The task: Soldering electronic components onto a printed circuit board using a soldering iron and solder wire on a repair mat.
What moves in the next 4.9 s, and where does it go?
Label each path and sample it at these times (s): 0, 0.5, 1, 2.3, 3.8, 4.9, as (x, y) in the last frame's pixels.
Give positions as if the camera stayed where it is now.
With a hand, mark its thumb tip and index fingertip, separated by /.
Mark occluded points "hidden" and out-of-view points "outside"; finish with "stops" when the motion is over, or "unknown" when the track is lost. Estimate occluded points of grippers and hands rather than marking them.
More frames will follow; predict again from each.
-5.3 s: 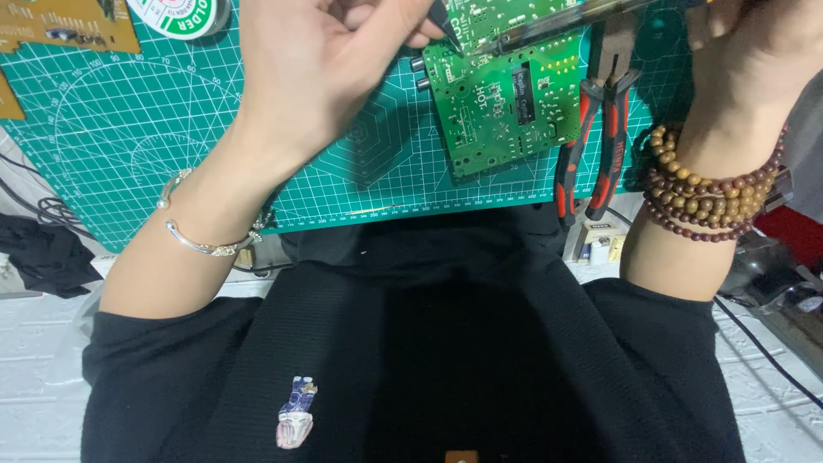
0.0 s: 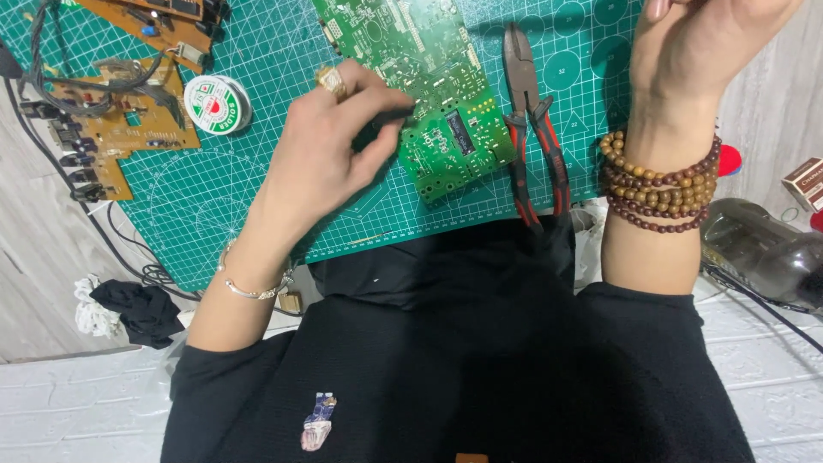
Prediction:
black and orange soldering iron: hidden hidden hidden (601, 6) outside outside
black tweezers: hidden (395, 150) (401, 161) (400, 152) (291, 80) (306, 60)
left hand: (399, 124)/(405, 102) (403, 141)/(406, 111) (395, 142)/(408, 109) (396, 130)/(395, 114) (309, 62)/(310, 42) (316, 65)/(319, 43)

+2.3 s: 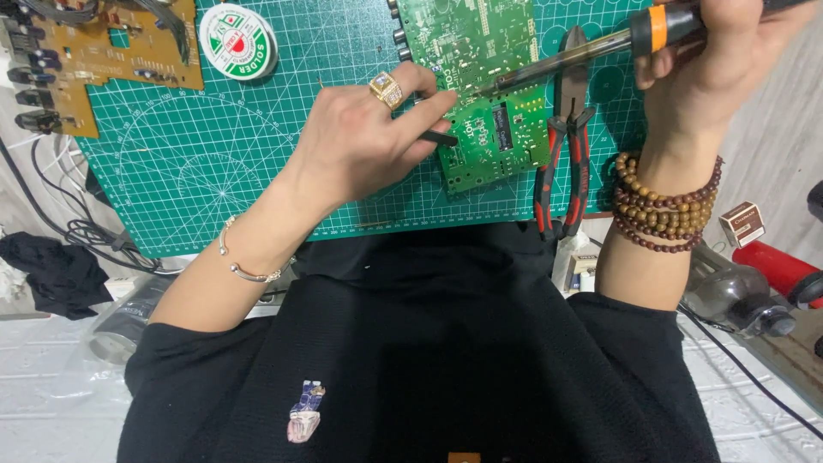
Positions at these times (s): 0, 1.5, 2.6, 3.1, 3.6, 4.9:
black and orange soldering iron: (643, 32) outside outside outside outside outside
black tweezers: (437, 138) (352, 38) (372, 20) (369, 21) (374, 20) (380, 17)
left hand: (434, 114)/(444, 97) (376, 22)/(388, 1) (380, 27)/(393, 5) (380, 28)/(394, 3) (382, 30)/(396, 6) (387, 25)/(402, 5)

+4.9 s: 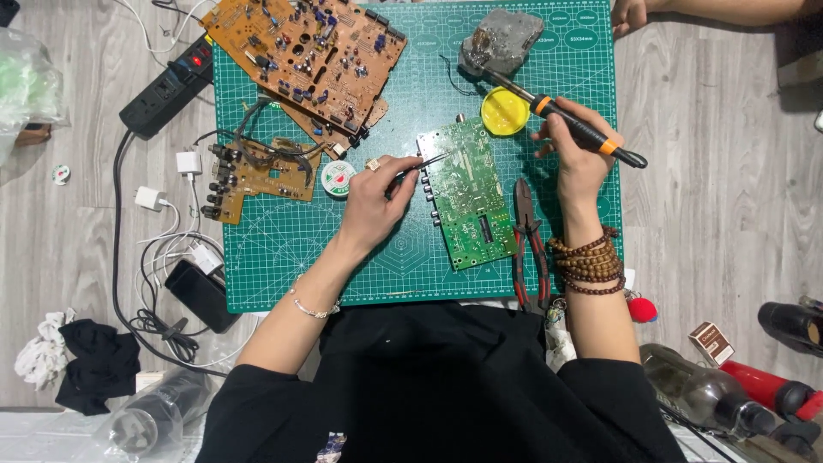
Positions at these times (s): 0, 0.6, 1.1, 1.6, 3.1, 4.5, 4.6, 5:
black and orange soldering iron: (548, 109) (555, 101) (549, 111) (548, 106) (548, 109) (599, 101) stops
right hand: (553, 114)/(558, 99) (571, 107)/(571, 93) (564, 116)/(563, 97) (562, 119)/(561, 99) (563, 117)/(559, 101) (630, 103)/(616, 94) (622, 103)/(612, 93) (616, 108)/(611, 94)

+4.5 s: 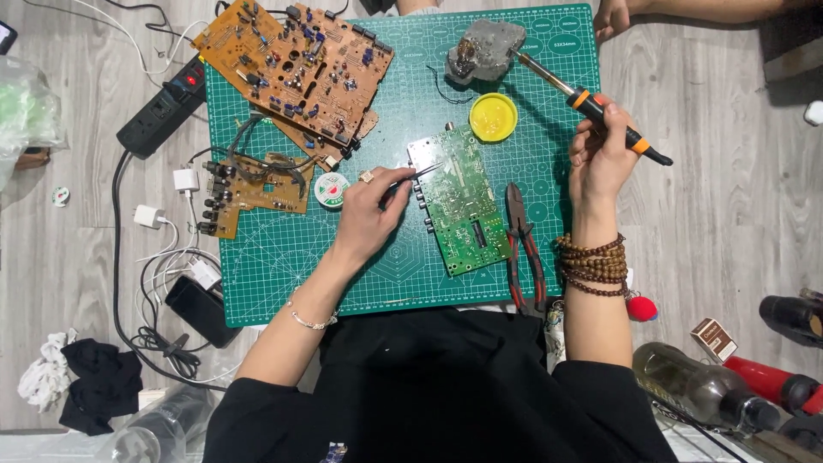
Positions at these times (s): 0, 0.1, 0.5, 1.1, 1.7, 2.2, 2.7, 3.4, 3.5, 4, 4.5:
right hand: (615, 105)/(602, 97) (608, 105)/(597, 96) (602, 110)/(596, 98) (594, 112)/(590, 97) (607, 102)/(592, 95) (600, 100)/(594, 111) (613, 99)/(604, 109) (601, 98)/(595, 114) (602, 98)/(597, 114) (609, 97)/(597, 104) (606, 95)/(596, 106)

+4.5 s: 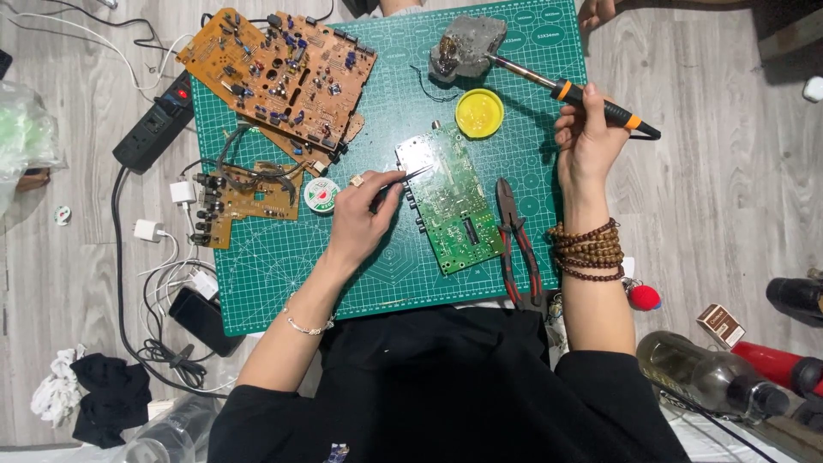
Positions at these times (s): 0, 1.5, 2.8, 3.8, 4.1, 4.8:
right hand: (593, 85)/(584, 97) (602, 89)/(583, 99) (598, 91)/(588, 87) (600, 99)/(596, 87) (595, 98)/(589, 86) (588, 105)/(585, 89)

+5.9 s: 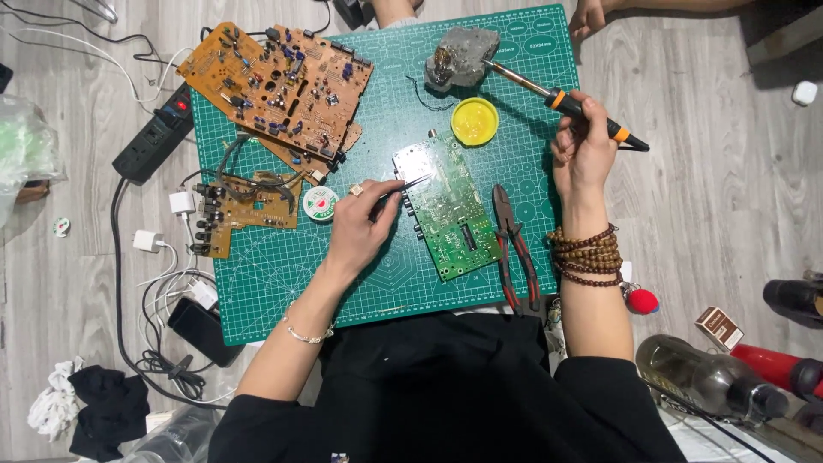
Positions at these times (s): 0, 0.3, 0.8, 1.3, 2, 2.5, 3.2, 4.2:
right hand: (591, 100)/(578, 92) (584, 97)/(575, 89) (586, 96)/(578, 112) (590, 94)/(577, 105) stops

